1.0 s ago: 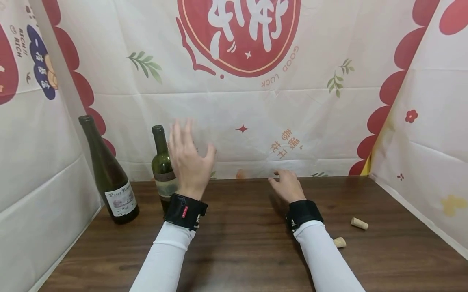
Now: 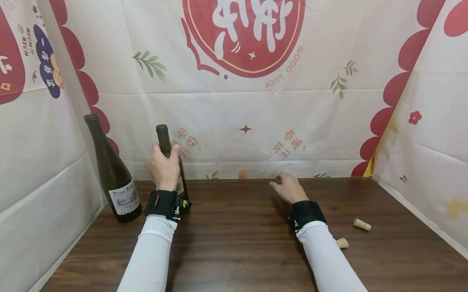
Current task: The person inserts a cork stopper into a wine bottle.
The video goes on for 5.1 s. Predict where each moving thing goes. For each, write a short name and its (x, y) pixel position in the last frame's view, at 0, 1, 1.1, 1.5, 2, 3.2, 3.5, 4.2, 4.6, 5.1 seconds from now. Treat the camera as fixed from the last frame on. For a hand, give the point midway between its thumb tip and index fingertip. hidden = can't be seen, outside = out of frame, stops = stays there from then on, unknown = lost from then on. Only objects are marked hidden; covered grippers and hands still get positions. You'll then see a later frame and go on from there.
green wine bottle with beige and brown label: (172, 172) (211, 176) (215, 178) (226, 184) (230, 188) (236, 199) (239, 201) (247, 213) (250, 220) (253, 225)
cork stopper: (342, 243) (342, 243) (342, 243) (342, 243) (342, 243) (339, 244) (339, 243) (331, 238) (311, 203) (301, 167)
left hand: (177, 142) (222, 153) (227, 155) (242, 161) (248, 164) (253, 175) (255, 178) (263, 189) (267, 197) (269, 202)
right hand: (281, 180) (290, 190) (293, 192) (306, 199) (322, 208) (344, 234) (345, 238) (339, 237) (321, 202) (304, 167)

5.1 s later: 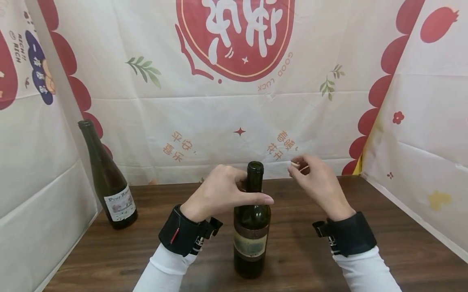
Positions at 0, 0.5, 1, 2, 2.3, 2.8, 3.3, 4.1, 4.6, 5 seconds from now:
cork stopper: (295, 166) (276, 143) (261, 153) (255, 158) (258, 160) (255, 161) (257, 162) stops
left hand: (266, 201) (269, 202) (272, 202) (273, 200) (273, 196) (257, 208) (259, 209) (263, 208) (269, 208) (263, 203)
right hand: (298, 166) (281, 141) (266, 153) (263, 156) (262, 148) (259, 164) (260, 168) (260, 167) (254, 180) (256, 194)

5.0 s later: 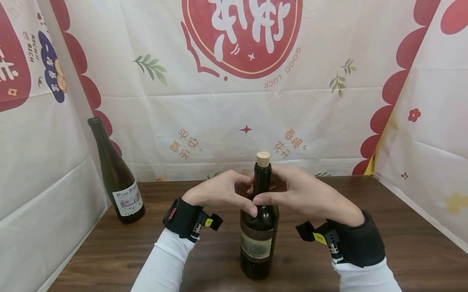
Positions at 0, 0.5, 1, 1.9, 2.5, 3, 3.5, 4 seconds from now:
green wine bottle with beige and brown label: (259, 223) (264, 212) (283, 184) (318, 171) (334, 167) (344, 166) stops
cork stopper: (263, 159) (272, 148) (293, 131) (332, 120) (352, 118) (365, 117) stops
left hand: (267, 202) (218, 147) (138, 132) (116, 149) (118, 148) (118, 148) (119, 147) (122, 145)
right hand: (260, 193) (270, 180) (291, 152) (330, 136) (354, 130) (372, 128) (370, 131) (379, 139)

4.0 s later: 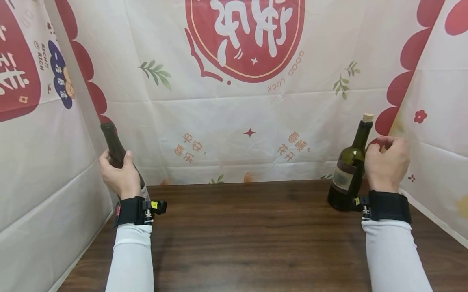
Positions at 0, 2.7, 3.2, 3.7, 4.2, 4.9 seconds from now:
tall tapered wine bottle with white label: (125, 175) (192, 174) (208, 177) (222, 184) (233, 190) (244, 198)
cork stopper: hidden hidden (361, 227) (343, 206) (327, 192) (314, 177)
left hand: (128, 149) (201, 137) (220, 141) (235, 144) (248, 149) (261, 154)

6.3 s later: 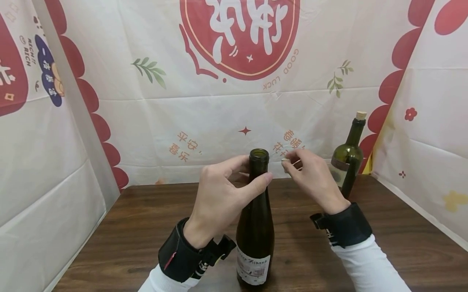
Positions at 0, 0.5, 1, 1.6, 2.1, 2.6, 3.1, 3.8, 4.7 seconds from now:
cork stopper: (285, 164) (280, 151) (275, 143) (273, 138) (273, 136) (267, 141) (264, 144) (261, 146) (260, 145)
left hand: (275, 169) (276, 173) (277, 174) (279, 176) (279, 176) (277, 176) (276, 177) (275, 177) (272, 204)
right hand: (292, 161) (286, 148) (283, 139) (283, 133) (284, 130) (281, 135) (277, 140) (274, 142) (266, 137)

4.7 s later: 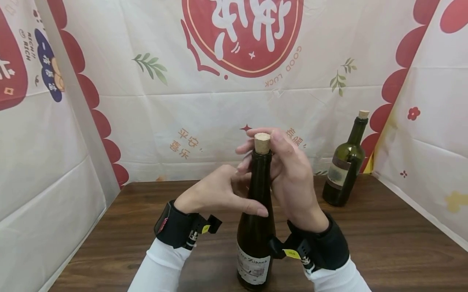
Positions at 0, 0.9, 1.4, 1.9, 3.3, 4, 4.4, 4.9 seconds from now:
tall tapered wine bottle with white label: (257, 221) (259, 221) (259, 222) (259, 222) (259, 220) (261, 196) (275, 182) (292, 163)
cork stopper: (263, 144) (265, 143) (266, 144) (266, 144) (266, 142) (271, 126) (288, 110) (311, 101)
left hand: (274, 203) (268, 216) (272, 214) (271, 212) (275, 210) (276, 183) (266, 171) (243, 165)
right hand: (268, 135) (269, 150) (270, 152) (269, 152) (261, 179) (264, 153) (281, 134) (302, 120)

